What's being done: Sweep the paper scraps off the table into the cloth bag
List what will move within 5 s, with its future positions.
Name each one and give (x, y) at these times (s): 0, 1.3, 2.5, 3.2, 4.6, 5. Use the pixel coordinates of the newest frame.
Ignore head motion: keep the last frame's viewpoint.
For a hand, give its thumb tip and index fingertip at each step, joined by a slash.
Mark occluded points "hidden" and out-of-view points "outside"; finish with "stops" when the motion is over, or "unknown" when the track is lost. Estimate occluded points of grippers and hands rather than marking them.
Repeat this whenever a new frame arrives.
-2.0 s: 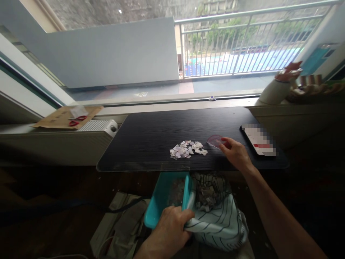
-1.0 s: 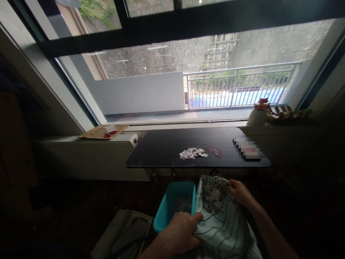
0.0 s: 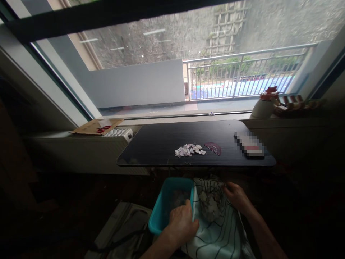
teal plastic bin: (172, 204) (172, 197) (172, 200) (171, 198) (163, 199) (169, 194)
striped cloth bag: (217, 217) (217, 214) (216, 214) (215, 208) (210, 206) (212, 200)
left hand: (195, 217)/(190, 208) (196, 246)/(199, 224) (195, 235)/(194, 231) (192, 233)/(190, 227) (177, 232)/(177, 232) (183, 226)/(184, 223)
right hand: (223, 185)/(221, 189) (219, 183)/(215, 181) (218, 180)/(215, 181) (218, 175)/(216, 177) (213, 149)/(216, 143) (218, 147)/(218, 142)

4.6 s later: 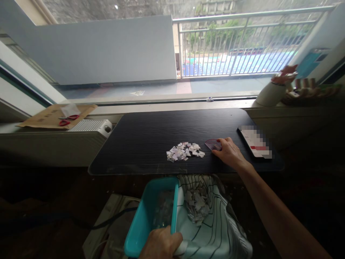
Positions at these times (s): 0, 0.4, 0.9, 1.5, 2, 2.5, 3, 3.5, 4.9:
pink transparent protractor: (213, 145) (217, 144) (210, 153) (215, 154) (214, 153) (217, 154) (218, 156) (211, 155) (215, 157)
teal plastic bin: (155, 214) (162, 208) (161, 208) (164, 207) (165, 207) (165, 206) (165, 207) (166, 206) (168, 206)
striped cloth bag: (209, 217) (212, 213) (209, 211) (212, 211) (214, 211) stops
left hand: (173, 255)/(174, 257) (180, 250)/(182, 247) (179, 248)/(181, 245) (180, 247)/(183, 243) (183, 245)/(185, 242) (182, 247)/(185, 243) (182, 242)/(186, 243) (182, 244)/(187, 242) (185, 244)/(188, 241)
right hand: (214, 150)/(217, 141) (221, 150)/(220, 142) (216, 155)/(213, 152) (221, 156)/(219, 154) (221, 156)/(219, 154) (222, 159)/(219, 156) (223, 159)/(220, 157) (220, 158)/(216, 156) (224, 161)/(220, 158)

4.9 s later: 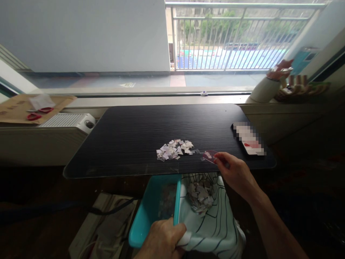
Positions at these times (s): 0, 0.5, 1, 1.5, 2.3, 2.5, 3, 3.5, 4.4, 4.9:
pink transparent protractor: (209, 156) (206, 159) (208, 158) (202, 169) (217, 164) (215, 170) (203, 155) (205, 157) (197, 170) (201, 151)
teal plastic bin: (158, 209) (178, 204) (184, 200) (183, 201) (161, 202) (161, 203) (167, 203) (172, 202) (177, 200) (165, 203)
striped cloth bag: (208, 212) (229, 216) (237, 218) (235, 219) (211, 208) (211, 209) (218, 213) (223, 213) (229, 215) (216, 212)
left hand: (175, 249)/(178, 246) (197, 253)/(197, 246) (206, 250)/(203, 243) (205, 247)/(203, 242) (180, 232)/(181, 233) (180, 234)/(181, 236) (190, 237)/(188, 238) (195, 242)/(193, 238) (200, 243)/(197, 237) (186, 242)/(185, 241)
right hand: (217, 160)/(214, 157) (215, 160)/(210, 157) (217, 163)/(213, 160) (211, 169)/(207, 167) (225, 166)/(221, 163) (225, 170)/(220, 168) (211, 155)/(206, 154) (212, 158)/(207, 157) (207, 170)/(203, 169) (206, 154)/(203, 153)

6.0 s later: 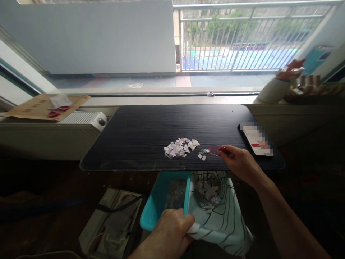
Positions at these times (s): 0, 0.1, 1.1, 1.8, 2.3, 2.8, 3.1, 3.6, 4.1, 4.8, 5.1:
pink transparent protractor: (216, 150) (211, 153) (212, 157) (216, 166) (211, 152) (200, 165) (206, 167) (200, 164) (193, 166) (202, 144) (200, 143)
teal plastic bin: (168, 199) (167, 199) (165, 197) (173, 196) (182, 196) (186, 192) (186, 193) (183, 194) (179, 194) (161, 200) (163, 199)
striped cloth bag: (217, 209) (216, 208) (214, 204) (222, 208) (233, 211) (236, 211) (235, 211) (232, 211) (227, 210) (210, 208) (212, 208)
left hand: (187, 235)/(187, 235) (186, 234)/(187, 234) (184, 227)/(185, 227) (195, 229)/(193, 228) (204, 233)/(200, 228) (205, 233)/(203, 227) (206, 234)/(202, 227) (202, 235)/(199, 230) (197, 234)/(194, 228) (176, 238)/(178, 235) (178, 237)/(181, 234)
right hand: (219, 153)/(216, 152) (219, 156)/(215, 155) (222, 162)/(217, 161) (225, 167)/(220, 168) (219, 155)/(216, 153) (209, 166)/(205, 166) (217, 169)/(212, 168) (208, 166)/(204, 165) (204, 167)/(200, 169) (209, 147)/(206, 147) (207, 146)/(204, 146)

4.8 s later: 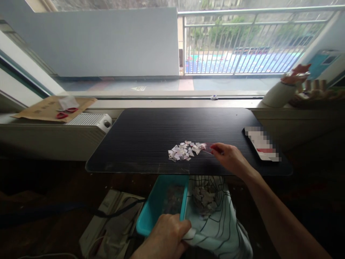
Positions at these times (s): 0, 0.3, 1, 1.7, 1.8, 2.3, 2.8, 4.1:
pink transparent protractor: (207, 147) (205, 146) (215, 158) (210, 153) (216, 155) (216, 157) (217, 168) (217, 158)
teal plastic bin: (165, 204) (167, 203) (168, 204) (169, 203) (169, 203) (173, 202) (169, 200) (176, 201)
striped cloth bag: (215, 214) (217, 214) (217, 215) (219, 216) (219, 215) (223, 214) (220, 212) (226, 215)
left hand: (180, 244)/(183, 241) (182, 243)/(185, 240) (182, 244)/(186, 241) (185, 244)/(188, 242) (184, 243)/(187, 241) (191, 240)/(192, 239) (186, 234)/(188, 232) (195, 237)/(195, 236)
right hand: (215, 151)/(212, 151) (213, 150)/(209, 150) (220, 159)/(217, 161) (216, 156)/(212, 156) (221, 157)/(218, 158) (224, 160)/(219, 160) (227, 171)/(224, 176) (224, 160)/(221, 161)

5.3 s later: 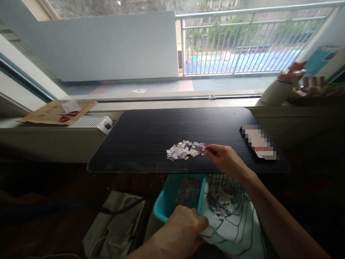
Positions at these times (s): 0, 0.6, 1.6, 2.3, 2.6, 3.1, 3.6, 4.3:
pink transparent protractor: (202, 148) (215, 150) (207, 162) (203, 149) (209, 152) (215, 155) (209, 156) (214, 153)
teal plastic bin: (182, 198) (186, 197) (189, 197) (180, 197) (169, 201) stops
striped cloth bag: (232, 214) (236, 214) (240, 214) (230, 212) (218, 211) (216, 213) (217, 212) (218, 212)
left hand: (203, 239)/(198, 233) (206, 237)/(202, 233) (209, 241)/(205, 234) (201, 239)/(197, 234) (185, 240)/(187, 237) (181, 240)/(184, 238) (182, 240)/(186, 238) (184, 240)/(187, 237)
right hand: (208, 151)/(204, 153) (221, 154)/(218, 154) (214, 161)/(210, 163) (210, 152)/(207, 154) (215, 154)/(214, 157) (221, 157)/(219, 161) (217, 158)/(215, 161) (220, 156)/(219, 161)

